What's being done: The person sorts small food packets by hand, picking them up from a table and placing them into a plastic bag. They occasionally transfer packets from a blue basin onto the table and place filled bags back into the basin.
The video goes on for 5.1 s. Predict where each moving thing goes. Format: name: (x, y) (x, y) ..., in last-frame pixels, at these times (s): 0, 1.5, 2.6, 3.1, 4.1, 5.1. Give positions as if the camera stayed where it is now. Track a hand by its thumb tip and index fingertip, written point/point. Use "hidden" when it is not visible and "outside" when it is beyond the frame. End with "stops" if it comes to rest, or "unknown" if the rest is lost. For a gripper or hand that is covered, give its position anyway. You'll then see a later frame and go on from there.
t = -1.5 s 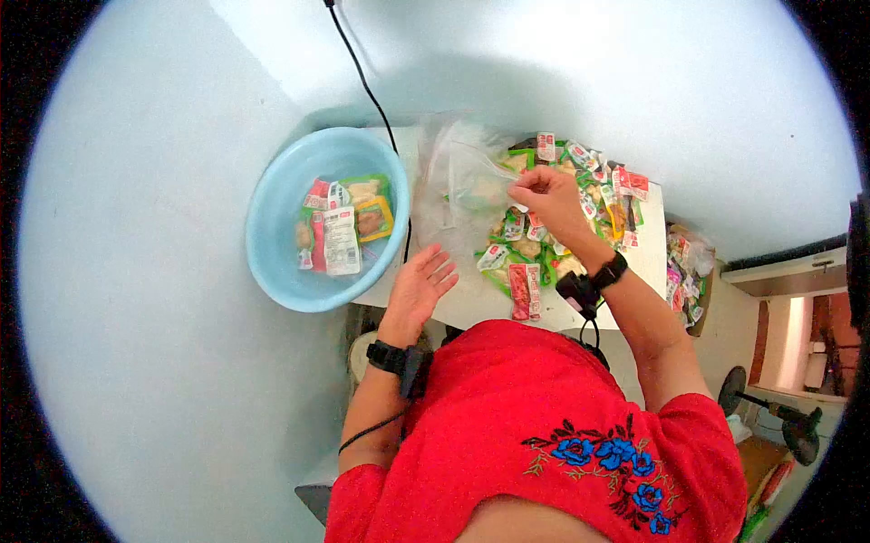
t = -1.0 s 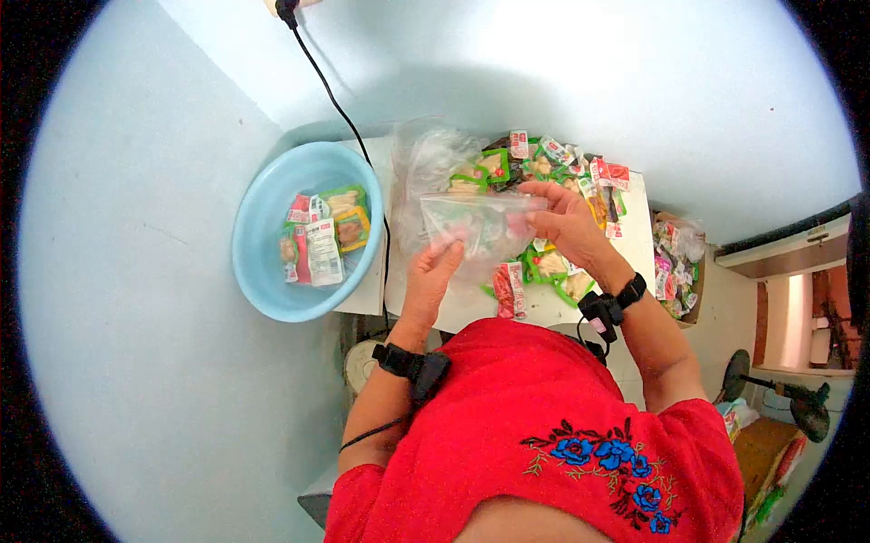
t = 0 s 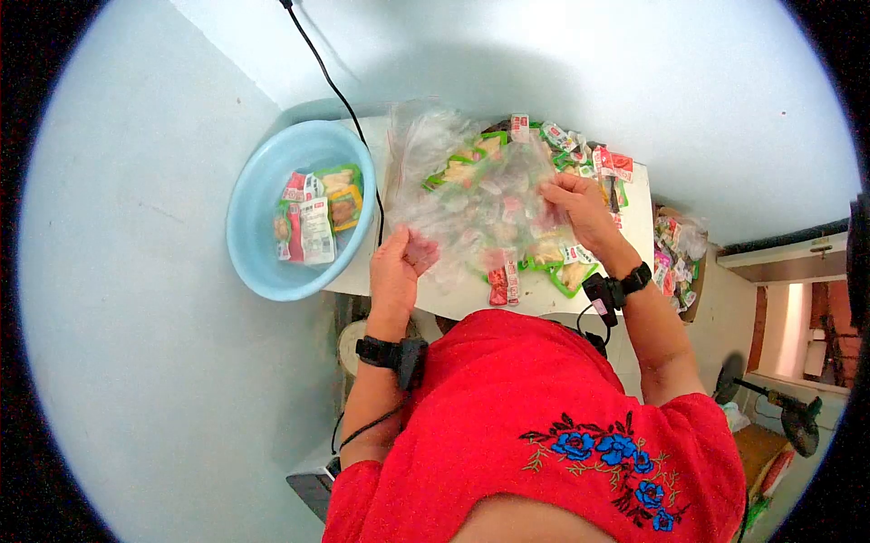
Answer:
clear zip bag: (478, 217) (441, 266) (453, 261) (471, 257) (479, 275) (480, 273)
left hand: (397, 228)/(415, 230) (463, 252)/(457, 261) (444, 253)/(442, 243) (454, 258)/(461, 238) (477, 299)/(479, 273) (481, 293)/(483, 267)
right hand: (543, 185)/(544, 197) (460, 274)/(460, 272) (476, 236)/(485, 249) (498, 241)/(502, 249) (573, 270)/(569, 259) (551, 265)/(567, 239)

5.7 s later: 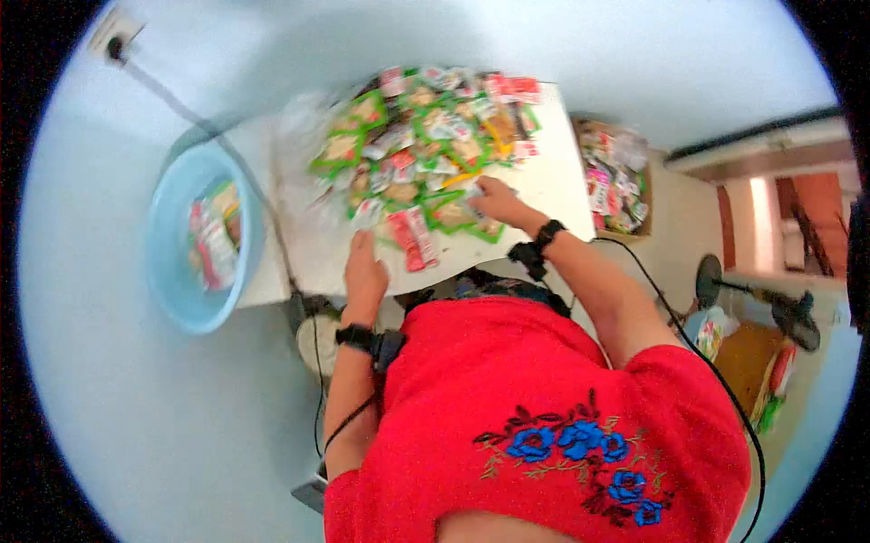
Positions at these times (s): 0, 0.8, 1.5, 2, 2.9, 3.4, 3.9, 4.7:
clear zip bag: (370, 242) (354, 258) (364, 249) (369, 251) (368, 258) (364, 259) (361, 260) (353, 254)
green packet of pale snacks: (453, 210) (414, 235) (373, 249) (362, 270) (356, 262) (352, 263) (347, 264) (343, 269)
green packet of brown snacks: hidden (444, 200) (444, 200) (444, 200) (442, 207) (432, 226) (392, 250) (349, 246)
left hand: (372, 261)/(372, 233) (379, 267)/(362, 225) (394, 272)/(382, 223) (406, 273)/(399, 226) (393, 278)/(384, 240) (394, 274)/(386, 232) (399, 272)/(386, 226) (390, 276)/(379, 232)
right hand: (470, 202)/(477, 195) (428, 225)/(417, 218) (396, 249)/(381, 239) (388, 269)/(383, 260) (451, 208)/(448, 198) (448, 233)/(446, 222) (408, 256)/(392, 244) (375, 242)/(371, 249)

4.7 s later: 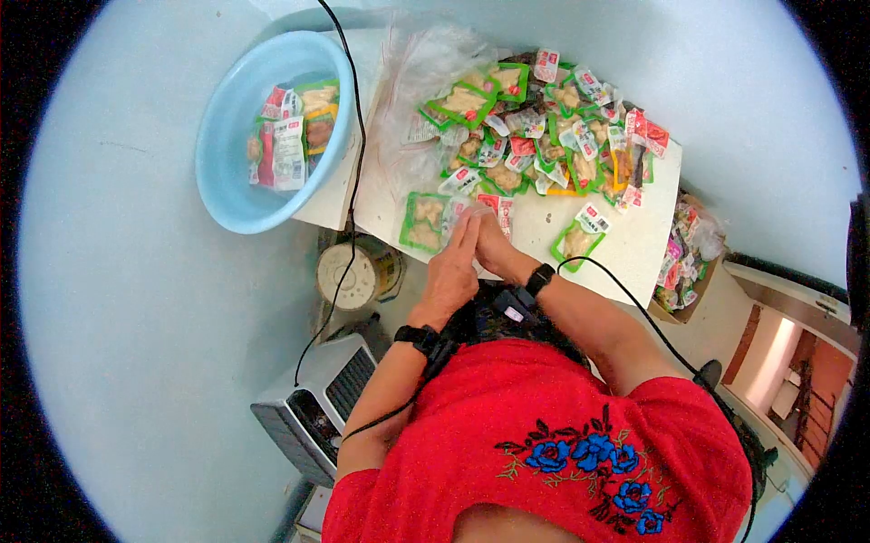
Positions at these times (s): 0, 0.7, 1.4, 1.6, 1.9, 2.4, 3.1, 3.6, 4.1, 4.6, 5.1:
green packet with white label: (508, 174) (508, 174) (513, 180) (511, 177) (513, 176) (550, 182) (551, 216) (556, 220) (504, 242) (430, 240) (425, 243)
red and white snack packet: (496, 213) (496, 213) (496, 213) (496, 213) (496, 213) (496, 213) (496, 213) (496, 213) (496, 213) (496, 213) (496, 252)
left hand: (464, 263)/(477, 216) (461, 264)/(470, 231) (459, 259)/(468, 225) (458, 263)/(467, 231) (460, 262)/(469, 230) (461, 263)/(470, 223) (485, 251)/(484, 228) (484, 260)/(496, 219) (486, 265)/(494, 220) (475, 265)/(481, 222) (466, 262)/(474, 221)
right hand: (461, 217)/(453, 222) (523, 213)/(509, 193) (526, 201)/(517, 180) (516, 200)/(511, 169) (513, 194)/(507, 174) (537, 193)/(546, 185) (561, 223)/(563, 218) (570, 231)/(566, 210) (509, 252)/(501, 227) (457, 250)/(445, 243) (493, 242)/(490, 243)

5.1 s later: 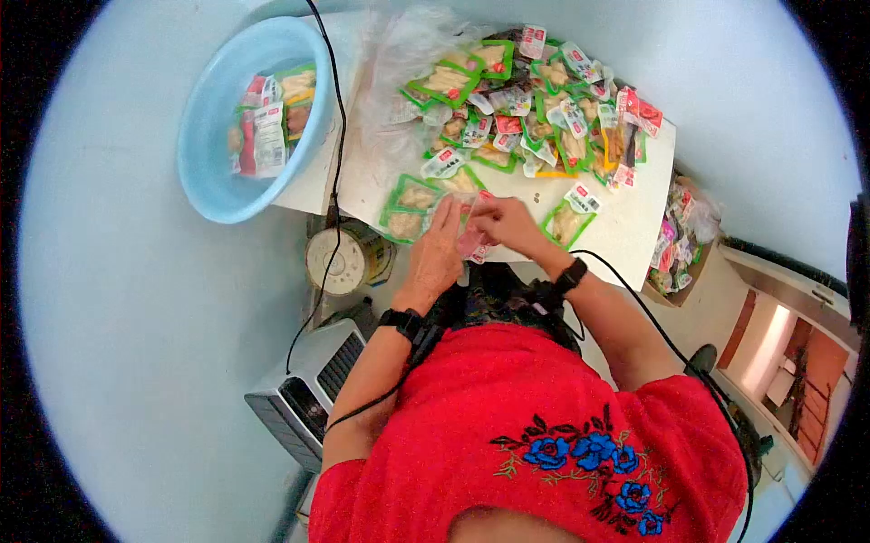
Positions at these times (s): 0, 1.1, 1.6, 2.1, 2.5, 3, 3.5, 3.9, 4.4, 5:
clear zip bag: (424, 213) (418, 211) (433, 210) (416, 208) (411, 208) (406, 205) (403, 208) (393, 213) (367, 195) (365, 185)
green packet with white label: (406, 225) (405, 224) (422, 214) (405, 223) (394, 227) (393, 225) hidden hidden hidden hidden
red and white snack packet: (478, 233) (501, 224) (534, 205) (482, 223) (398, 214) (367, 214) (369, 221) (376, 223) (354, 241) (369, 210)
left hand: (450, 245)/(456, 202) (440, 241)/(450, 201) (429, 234)/(429, 188) (444, 237)/(452, 192) (454, 243)/(460, 200) (439, 244)/(446, 203) (398, 250)/(414, 230) (360, 260)/(363, 248) (320, 227)/(317, 223) (317, 194)/(315, 189)
right hand: (477, 223)/(475, 224) (515, 221)/(523, 213) (541, 206)/(541, 198) (496, 224)/(486, 220) (448, 214)/(437, 207) (449, 219)/(446, 201) (446, 190)/(441, 180) (423, 177)/(412, 178) (403, 174)/(404, 166) (392, 146)/(403, 136)

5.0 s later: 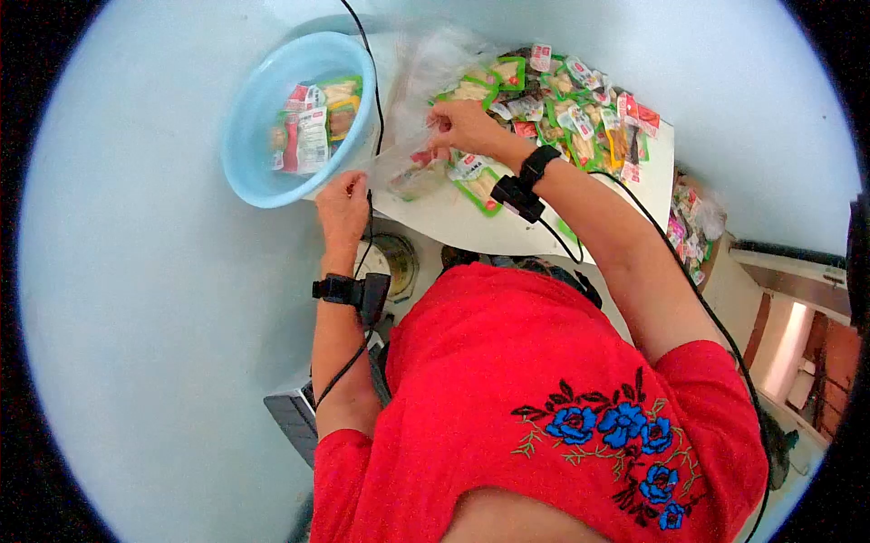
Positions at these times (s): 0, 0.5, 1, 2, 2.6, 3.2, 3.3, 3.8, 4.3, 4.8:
clear zip bag: (405, 171) (394, 169) (428, 196) (451, 200) (430, 197) (446, 196) (443, 202) (442, 210) (451, 217) (445, 219)
red and white snack packet: (420, 167) (408, 166) (443, 194) (453, 200) (439, 198) hidden hidden hidden hidden hidden
left hand: (362, 177)/(360, 175) (346, 195)/(349, 193) (380, 198)/(378, 186) (433, 193)/(429, 191) (411, 193)/(406, 180) (431, 197)/(427, 197) (429, 194)/(425, 194) (440, 181)/(434, 186) (449, 209)/(442, 209) (449, 202)/(445, 202)
right hand: (429, 137)/(437, 131) (435, 141)/(443, 144) (472, 164)/(474, 162) (474, 183)/(473, 178) (467, 182)/(468, 179) (464, 215)/(460, 195) (461, 218)/(460, 207) (469, 221)/(467, 216) (467, 225)/(465, 212) (481, 239)/(482, 206)

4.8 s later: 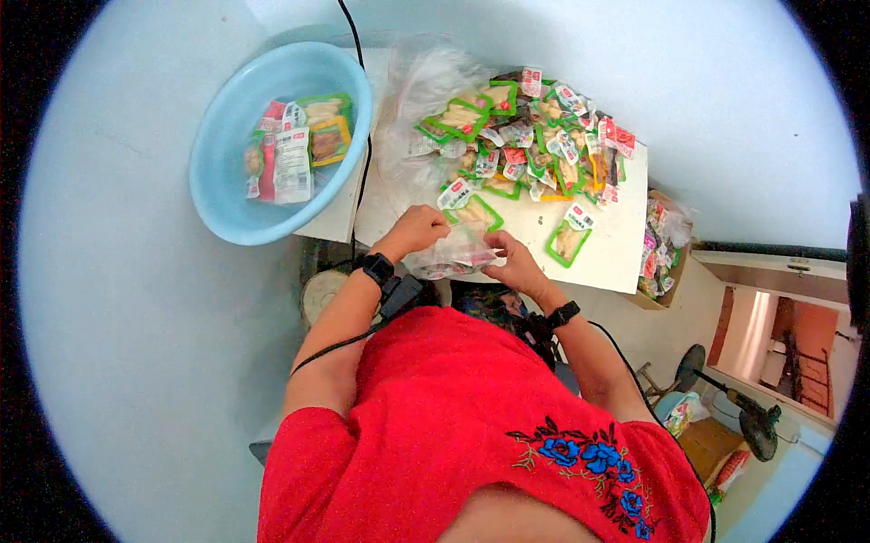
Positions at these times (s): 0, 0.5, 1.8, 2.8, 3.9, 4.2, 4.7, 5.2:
clear zip bag: (453, 254) (444, 254) (285, 170) (291, 162) stops
red and white snack packet: hidden hidden (302, 147) (308, 132) stops
clear zip bag: hidden hidden hidden (421, 159) (446, 178) (463, 190) (444, 178) (434, 189)
left hand: (446, 233)/(440, 233) (445, 238)/(440, 234) (263, 168)/(266, 169) (304, 179)/(310, 161) (427, 193)/(438, 183) (447, 199)/(458, 195) (424, 210)/(426, 202) (382, 216)/(395, 216)
right hand: (483, 270)/(481, 237) (476, 258)/(468, 242) (584, 191)/(575, 186) (444, 178)/(445, 167) (592, 143)/(556, 139) (542, 182)/(525, 185) (537, 119)/(533, 131) (509, 133)/(510, 142)

